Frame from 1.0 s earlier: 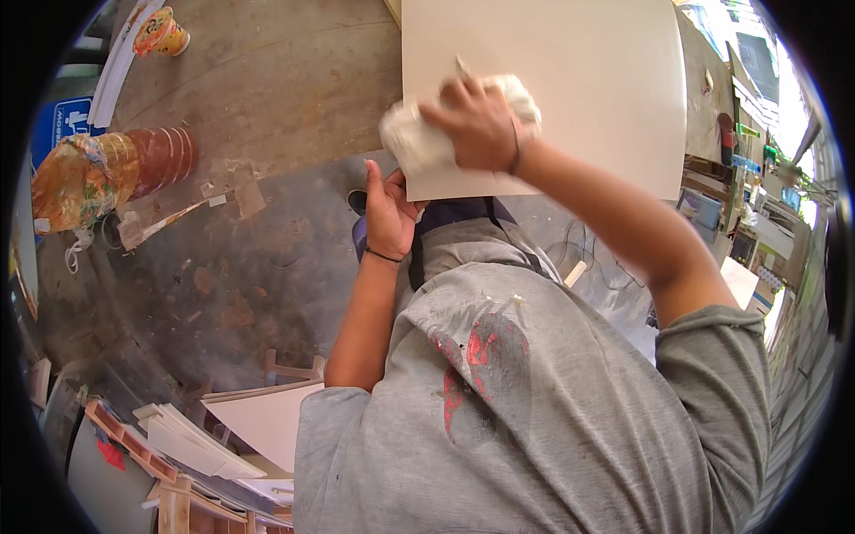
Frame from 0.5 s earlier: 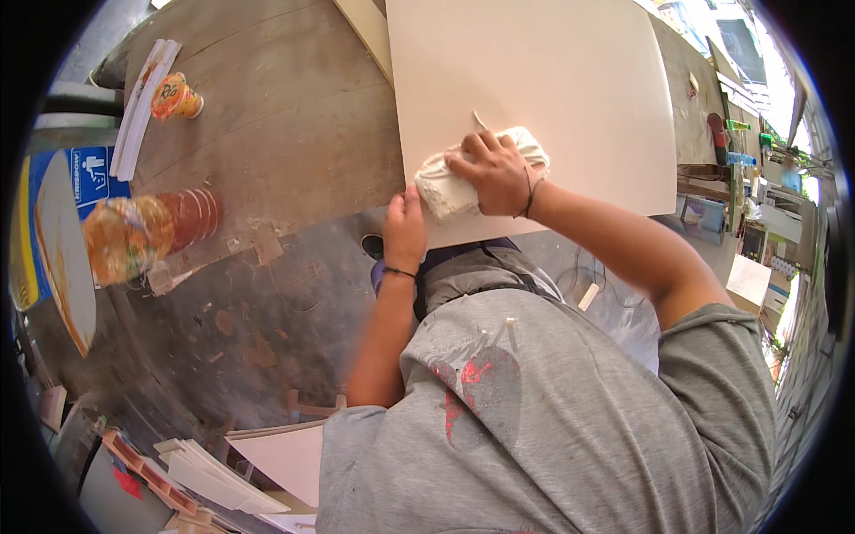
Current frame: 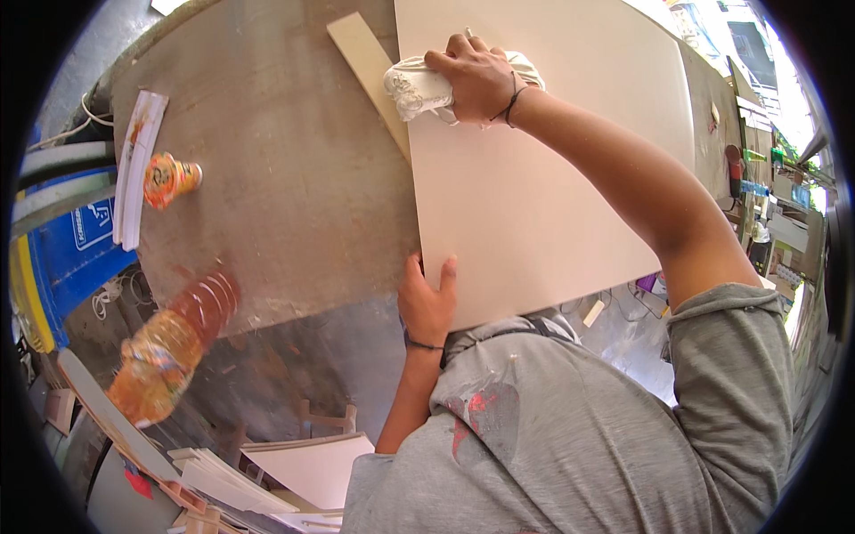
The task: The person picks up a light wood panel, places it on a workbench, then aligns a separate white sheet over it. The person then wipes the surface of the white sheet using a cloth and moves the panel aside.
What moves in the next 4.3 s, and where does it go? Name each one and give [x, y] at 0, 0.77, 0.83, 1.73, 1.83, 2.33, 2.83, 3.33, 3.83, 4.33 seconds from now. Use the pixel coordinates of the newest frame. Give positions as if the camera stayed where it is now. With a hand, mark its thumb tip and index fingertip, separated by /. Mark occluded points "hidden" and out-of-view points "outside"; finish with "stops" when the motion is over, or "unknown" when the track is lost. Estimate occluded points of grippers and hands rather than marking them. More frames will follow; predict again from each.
white cloth rag: [457, 83] outside outside [531, 164] [528, 115] outside [569, 102] [575, 173] outside outside
large white-faced panel: [548, 140] [548, 97] [540, 98] [544, 128] [537, 122] [529, 118] [556, 108] [542, 122] [536, 116] [548, 107]
left hand: [453, 260]/[428, 255] [444, 220]/[410, 225] [445, 228]/[409, 232] [433, 224]/[411, 231] [432, 225]/[410, 232] [426, 239]/[403, 246] [431, 228]/[406, 232] [432, 232]/[409, 239] [430, 240]/[407, 248] [429, 221]/[403, 223]
right hand: [452, 97]/[433, 64] outside outside [530, 173]/[511, 144] [520, 126]/[505, 96] outside [564, 121]/[550, 86] [572, 184]/[562, 152] outside outside

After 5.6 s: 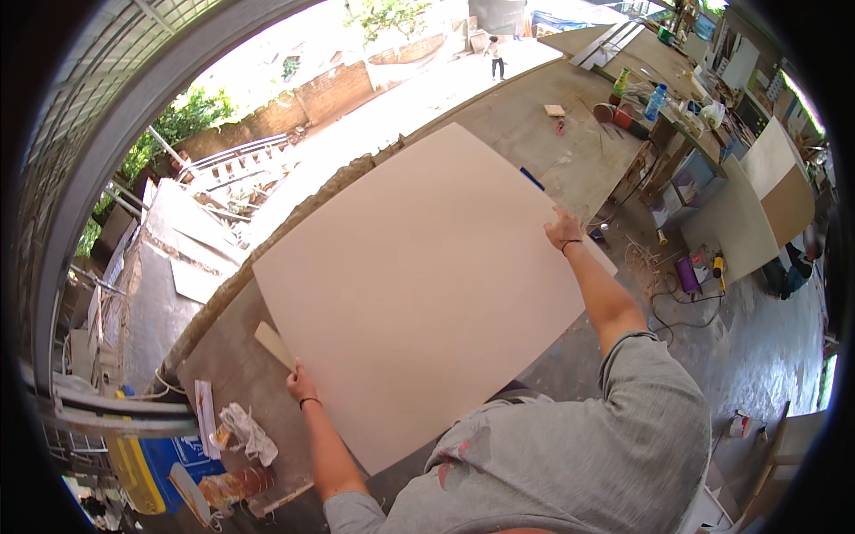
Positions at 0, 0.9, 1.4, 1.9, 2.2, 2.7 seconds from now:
large white-faced panel: [421, 287] [420, 291] [434, 269] [421, 280] [418, 300] [424, 434]
blue plastic scraper: [530, 178] [528, 181] [574, 131] [574, 131] [574, 131] hidden
left hand: [300, 361]/[302, 375] [288, 366]/[296, 382] [298, 365]/[307, 391] [314, 377]/[328, 407] [323, 409]/[340, 433] outside
right hand: [548, 226]/[556, 209] [536, 180]/[538, 183] [526, 191]/[534, 198] [539, 190]/[544, 197] [552, 178]/[548, 182] [543, 186]/[527, 186]

